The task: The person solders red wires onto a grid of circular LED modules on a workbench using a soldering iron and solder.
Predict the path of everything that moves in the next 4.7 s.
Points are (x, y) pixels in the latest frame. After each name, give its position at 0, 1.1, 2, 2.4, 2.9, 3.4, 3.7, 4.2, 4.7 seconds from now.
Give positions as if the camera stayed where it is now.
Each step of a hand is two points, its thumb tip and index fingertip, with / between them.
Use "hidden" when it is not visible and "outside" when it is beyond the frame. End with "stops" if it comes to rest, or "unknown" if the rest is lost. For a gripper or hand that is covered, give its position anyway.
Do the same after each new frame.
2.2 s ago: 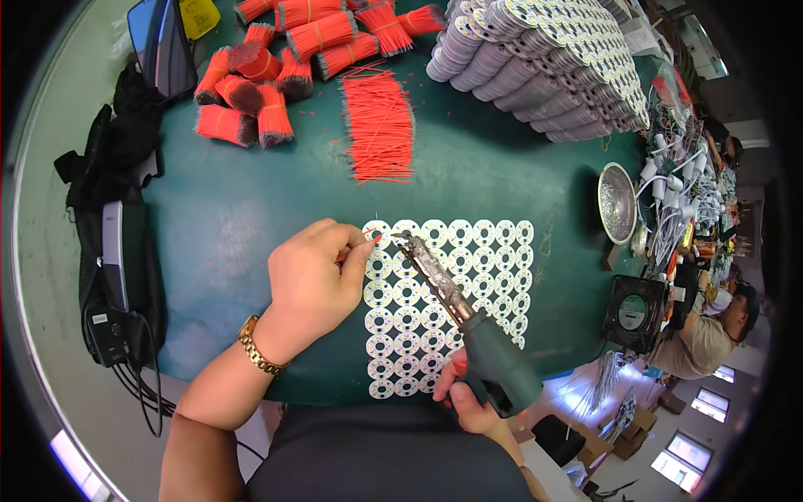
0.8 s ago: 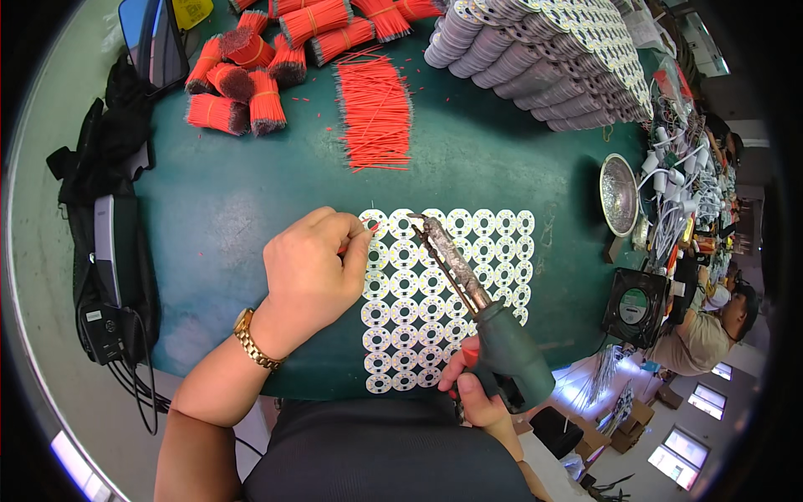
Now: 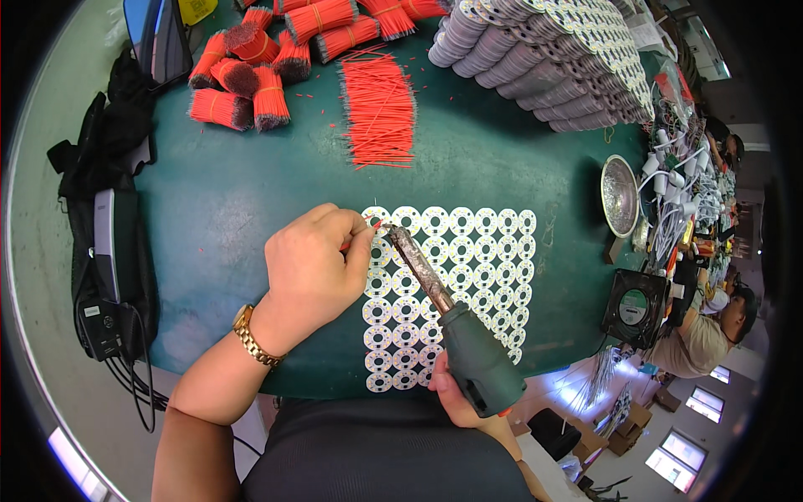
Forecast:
green soldering gun: (468, 339) (500, 353) (460, 350) (453, 354) (487, 364) (470, 366) (462, 365) (478, 368) (518, 341)
small bunch of red wires: (373, 228) (373, 243) (368, 243) (368, 244) (367, 245) (360, 273) stops
left hand: (365, 231)/(357, 235) (365, 255)/(356, 252) (355, 248)/(346, 250) (357, 249)/(349, 254) (357, 249)/(349, 254) (363, 265)/(355, 269) stops
right hand: (432, 373)/(436, 372) (450, 389)/(459, 352) (425, 387)/(428, 386) (419, 385)/(422, 384) (431, 395)/(433, 386) (427, 399)/(433, 380) (425, 396)/(428, 394) (428, 401)/(432, 386) (477, 383)/(475, 341)

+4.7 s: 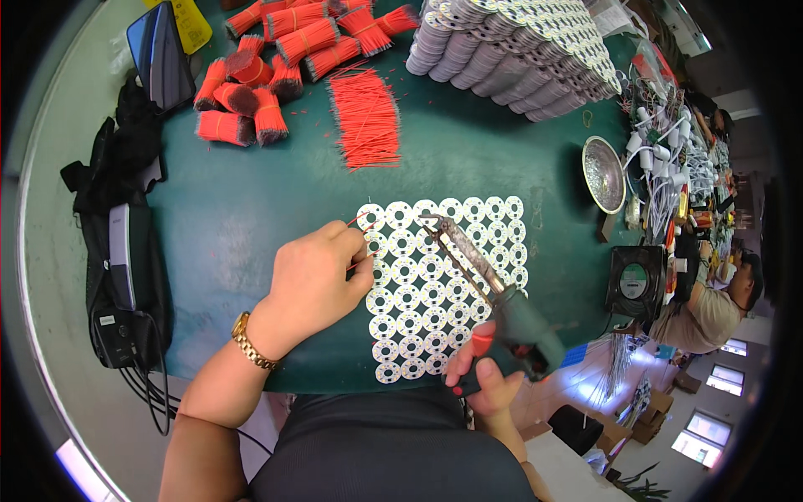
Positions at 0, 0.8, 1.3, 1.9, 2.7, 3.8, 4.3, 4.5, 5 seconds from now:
green soldering gun: (517, 319) (521, 306) (526, 311) (525, 320) (495, 354) (456, 375) (454, 370) stops
small bunch of red wires: hidden hidden hidden (345, 145) (344, 302) (345, 257) (360, 265) stops
left hand: (361, 259)/(355, 259) (355, 246)/(353, 238) (358, 122)/(348, 119) (353, 150)/(344, 151) (339, 297)/(338, 290) (334, 261)/(330, 261) (343, 269)/(339, 270) (343, 272)/(339, 273) (350, 275)/(345, 278)
right hand: (482, 363)/(477, 325) (488, 343)/(483, 304) (486, 337)/(494, 301) (484, 347)/(494, 308) (449, 394)/(458, 352) (422, 398)/(422, 370) (422, 396)/(421, 370) (420, 395)/(421, 374) (419, 396)/(420, 391)

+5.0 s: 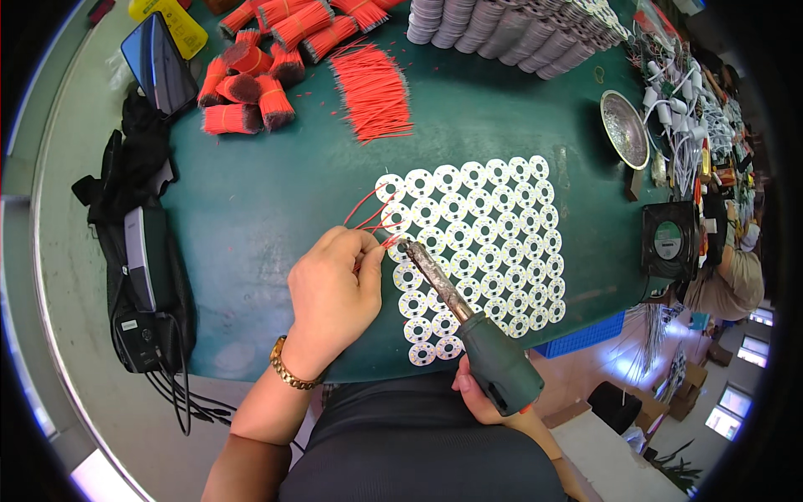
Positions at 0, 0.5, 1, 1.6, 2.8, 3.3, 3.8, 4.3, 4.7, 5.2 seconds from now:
green soldering gun: (487, 346) (526, 342) (505, 357) (502, 352) (496, 363) (496, 367) (514, 375) (501, 375) (498, 380) (517, 369)
small bunch of red wires: (388, 243) (387, 244) (393, 260) (394, 258) (386, 277) (384, 279) (399, 286) (401, 286) (401, 287) (394, 295)
left hand: (375, 251)/(371, 255) (376, 252)/(372, 254) (384, 266)/(380, 268) (383, 264)/(377, 269) (378, 277)/(374, 280) (376, 278)/(371, 283) (391, 288)/(385, 297) (389, 291)/(385, 297) (390, 292)/(384, 298) (386, 294)/(378, 296)
right hand: (457, 376)/(458, 371) (469, 386)/(481, 346) (472, 402)/(472, 376) (468, 399)/(471, 376) (470, 384)/(471, 370) (466, 386)/(466, 376) (476, 394)/(478, 377) (475, 391)/(475, 380) (462, 397)/(468, 382) (486, 382)/(481, 370)

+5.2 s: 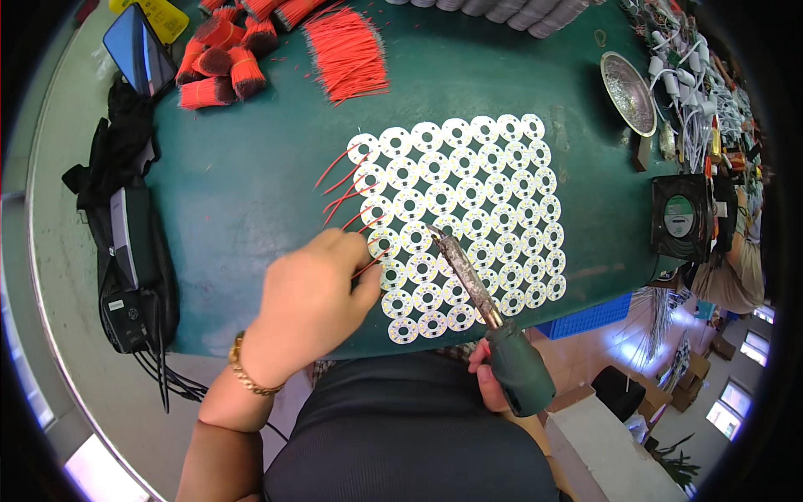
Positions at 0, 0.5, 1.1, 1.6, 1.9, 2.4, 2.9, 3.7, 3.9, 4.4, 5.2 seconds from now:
green soldering gun: (512, 351) (557, 300) (549, 276) (536, 318) (515, 350) (480, 367) (479, 369) (507, 380) (497, 378) (491, 376) (483, 386)
small bunch of red wires: hidden hidden (302, 50) (342, 247) (367, 268) (364, 276) (363, 278) (364, 282) (375, 285) stops
left hand: (364, 265)/(354, 267) (345, 79)/(341, 72) (308, 58)/(300, 59) (323, 258)/(317, 264) (355, 276)/(350, 281) (352, 280)/(347, 284) (355, 284)/(349, 287) (357, 286)/(351, 291) (367, 288)/(364, 292) stops
right hand: (477, 364)/(472, 351) (527, 342)/(512, 306) (498, 313)/(501, 272) (493, 371)/(483, 315) (476, 381)/(475, 345) (456, 379)/(454, 363) (455, 379)/(453, 361) (479, 375)/(475, 368) (478, 382)/(478, 369) (466, 386)/(467, 374) (466, 391)/(477, 370)

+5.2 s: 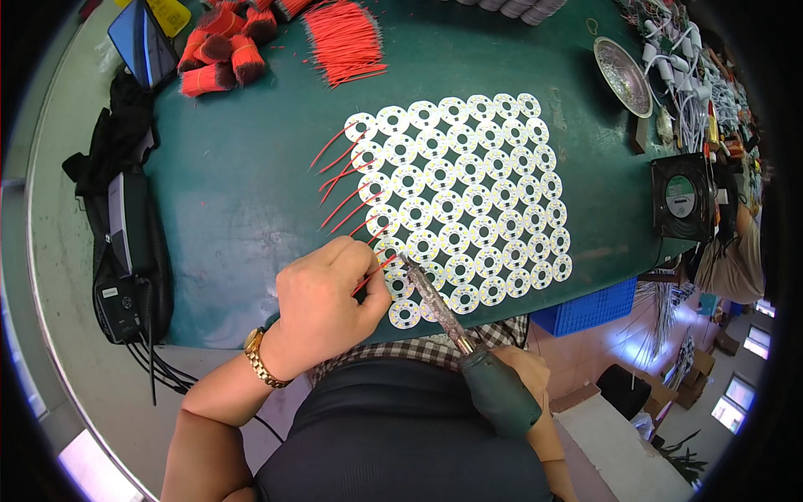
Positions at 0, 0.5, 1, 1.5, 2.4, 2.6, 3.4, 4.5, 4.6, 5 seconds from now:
green soldering gun: (489, 376) (486, 378) (539, 356) (520, 366) (511, 380) (503, 381) (544, 376) (513, 395) stops
small bunch of red wires: (378, 269) (378, 268) (381, 267) (381, 267) (381, 286) (383, 286) (386, 283) (395, 294) stops
left hand: (370, 273)/(367, 275) (371, 270)/(368, 274) (370, 269)/(369, 275) (372, 271)/(367, 277) (372, 292)/(367, 295) (373, 288)/(369, 293) (373, 287)/(370, 292) (380, 299)/(379, 302) stops
right hand: (472, 382)/(483, 360) (482, 372)/(492, 359) (496, 378)/(499, 348) (485, 393)/(485, 359) (482, 395)/(482, 375) (480, 393)/(480, 375) (494, 388)/(498, 374) (483, 402)/(483, 389) (480, 398)/(486, 387) (482, 406)/(483, 392)

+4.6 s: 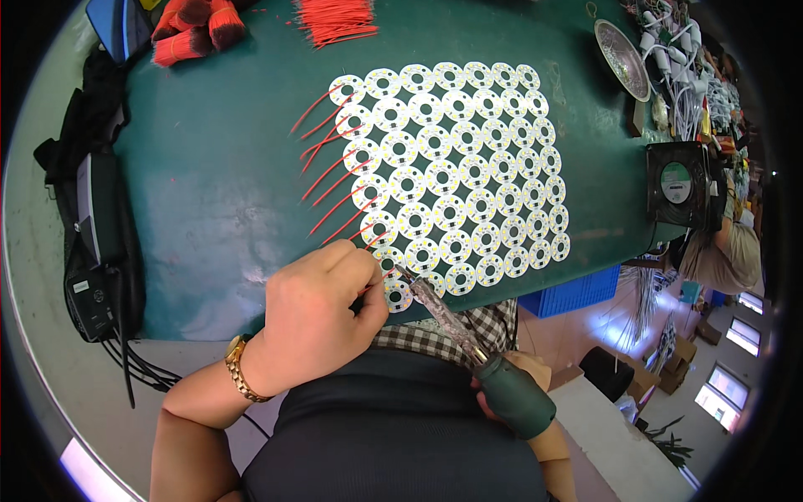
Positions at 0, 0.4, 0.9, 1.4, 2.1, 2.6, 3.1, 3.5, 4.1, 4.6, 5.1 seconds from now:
green soldering gun: (503, 379) (502, 380) (550, 370) (569, 320) (554, 280) (530, 275) (503, 325) (523, 356) (466, 371) (441, 368) (440, 373)
white panel of round LED modules: (458, 172) (458, 172) (458, 172) (460, 169) (448, 158) stops
small bunch of red wires: (385, 275) (386, 275) (389, 270) (373, 265) (350, 259) (350, 259) (350, 259) hidden hidden hidden hidden
small bunch of red wires: hidden hidden hidden hidden hidden hidden (337, 88) (355, 242) (355, 259) stops
left hand: (365, 281)/(365, 284) (366, 282)/(367, 284) (368, 281)/(368, 282) (440, 286)/(436, 204) (284, 58)/(281, 57) (269, 58)/(274, 48) (314, 92)/(312, 82) (336, 243)/(329, 245) (332, 264)/(323, 273) stops
right hand: (472, 384)/(478, 373) (474, 392)/(475, 378) (497, 383)/(506, 363) (536, 345)/(536, 308) (514, 301)/(515, 269) (491, 303)/(488, 264) (462, 344)/(466, 306) (466, 388)/(479, 335) (429, 381)/(438, 359) (420, 362)/(419, 359) (418, 370)/(416, 366)

